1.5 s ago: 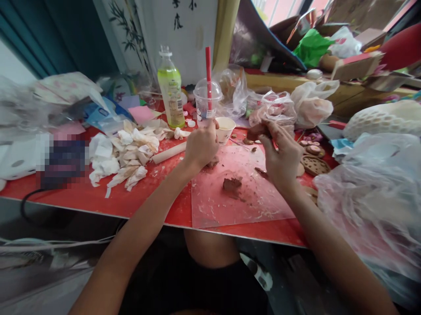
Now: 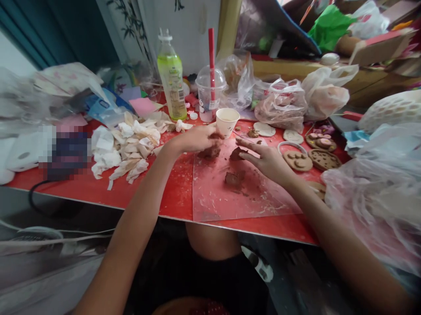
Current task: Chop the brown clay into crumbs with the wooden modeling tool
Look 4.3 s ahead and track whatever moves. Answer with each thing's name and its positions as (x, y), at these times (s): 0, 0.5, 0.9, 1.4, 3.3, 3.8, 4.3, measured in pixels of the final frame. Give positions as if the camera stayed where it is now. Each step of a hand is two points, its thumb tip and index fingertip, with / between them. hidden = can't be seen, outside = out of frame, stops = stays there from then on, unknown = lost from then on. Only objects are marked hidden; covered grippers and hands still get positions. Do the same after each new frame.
brown clay lump: (236, 155) (235, 155) (236, 156) (236, 156) (253, 118) (238, 157) (241, 150)
left hand: (220, 146)/(224, 145) (219, 142)/(232, 136) (213, 149)/(226, 144) (209, 149)/(221, 144) (202, 135)/(204, 126) (198, 129)/(198, 124) (201, 130)/(200, 126)
right hand: (238, 157)/(232, 143) (240, 156)/(231, 145) (239, 156)/(231, 150) (239, 155)/(232, 150) (251, 118)/(248, 122) (242, 124)/(249, 120) (243, 136)/(246, 137)

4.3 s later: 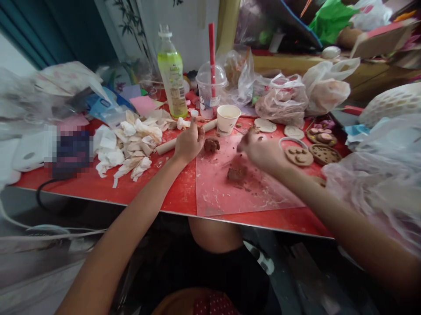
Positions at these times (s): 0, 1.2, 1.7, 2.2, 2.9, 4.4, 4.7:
brown clay lump: (243, 145) (235, 155) (240, 157) (260, 111) (242, 148) (255, 130) (240, 153)
right hand: (245, 131)/(247, 133) (230, 154)/(237, 145) (235, 153)/(243, 148) (249, 122)/(245, 123) (237, 147)/(233, 142) (248, 140)/(245, 130) (238, 158)/(237, 155)

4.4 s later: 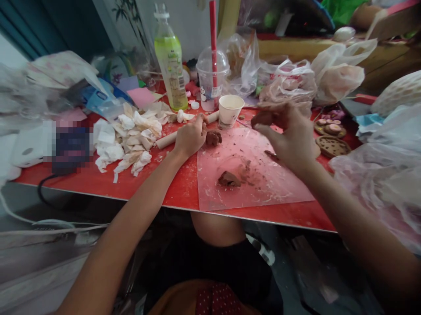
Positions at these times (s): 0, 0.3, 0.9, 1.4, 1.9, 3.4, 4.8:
brown clay lump: (261, 120) (244, 146) (246, 138) stops
brown clay lump: (228, 180) (228, 180) (228, 180) (263, 135) (250, 141) (252, 149) (240, 160)
right hand: (252, 131)/(249, 121) (241, 151)/(240, 148) (252, 125)/(244, 120) (260, 138)/(260, 127) (247, 152)/(241, 148) (251, 160)/(242, 141) (243, 151)/(245, 152)

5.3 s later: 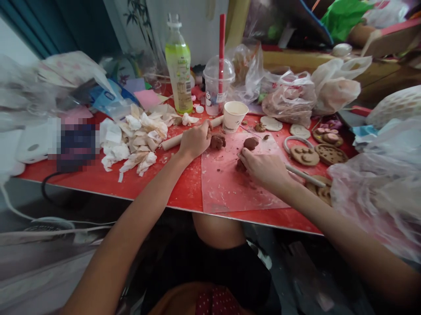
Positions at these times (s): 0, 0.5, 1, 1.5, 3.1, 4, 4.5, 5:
brown clay lump: (251, 144) (251, 144) (251, 144) (260, 125) (254, 137) stops
white paper cup: (234, 116) (234, 116) (234, 116) (234, 116) (286, 144) (274, 152) (272, 155) (270, 156)
left hand: (206, 131)/(209, 129) (206, 132)/(209, 129) (206, 131)/(209, 129) (206, 131)/(209, 128) (223, 133)/(225, 134) (225, 128)/(222, 124) stops
right hand: (243, 159)/(243, 160) (241, 156)/(237, 151) (241, 159)/(243, 162) (257, 131)/(250, 130) (272, 156)/(301, 124) (265, 161)/(278, 137) (263, 162)/(274, 142) (263, 164)/(269, 144)

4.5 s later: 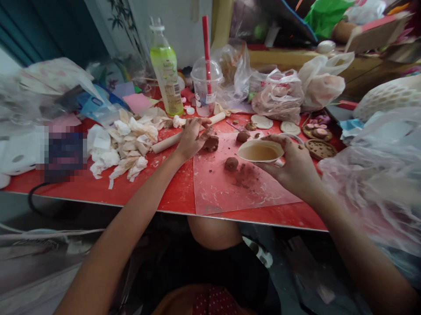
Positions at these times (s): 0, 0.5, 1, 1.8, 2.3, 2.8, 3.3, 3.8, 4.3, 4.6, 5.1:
white paper cup: (261, 153) (259, 154) (257, 155) (231, 117) (224, 110) (219, 115) (235, 114) (225, 115) stops
left hand: (213, 127)/(212, 125) (213, 127)/(212, 125) (212, 126)/(212, 125) (208, 121)/(208, 123) (207, 121)/(208, 123) (206, 122)/(208, 123) (207, 121)/(208, 122) (206, 120)/(207, 122) (205, 121)/(206, 122) (226, 136)/(224, 136) (232, 160)/(228, 153)
right hand: (253, 160)/(262, 140) (253, 162)/(258, 143) (251, 164)/(256, 144) (227, 118)/(237, 102) (220, 111)/(229, 98) (219, 120)/(223, 102) (233, 116)/(238, 109) (224, 120)/(228, 106) (226, 119)/(232, 98) (270, 158)/(282, 158) (275, 154)/(277, 153)

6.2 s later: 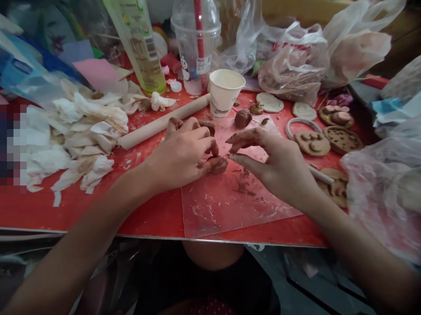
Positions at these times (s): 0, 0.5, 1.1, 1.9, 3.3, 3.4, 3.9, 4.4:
brown clay lump: (219, 164) (230, 163) stops
wooden modeling tool: (314, 172) (288, 157) (269, 153) (266, 157) (257, 141) (257, 144) (251, 151) (261, 156)
left hand: (229, 160)/(215, 156) (221, 167)/(218, 156) (220, 134)/(214, 133) (233, 153)/(226, 136) (219, 135)/(215, 115) (220, 136)/(215, 116) (218, 135)/(214, 120) (225, 155)/(225, 141)
right hand: (233, 155)/(221, 148) (274, 153)/(267, 144) (263, 153)/(259, 152) (253, 164)/(256, 156) (253, 145)/(255, 154) (251, 148)/(255, 155) (246, 151)/(259, 163) (262, 140)/(272, 163)

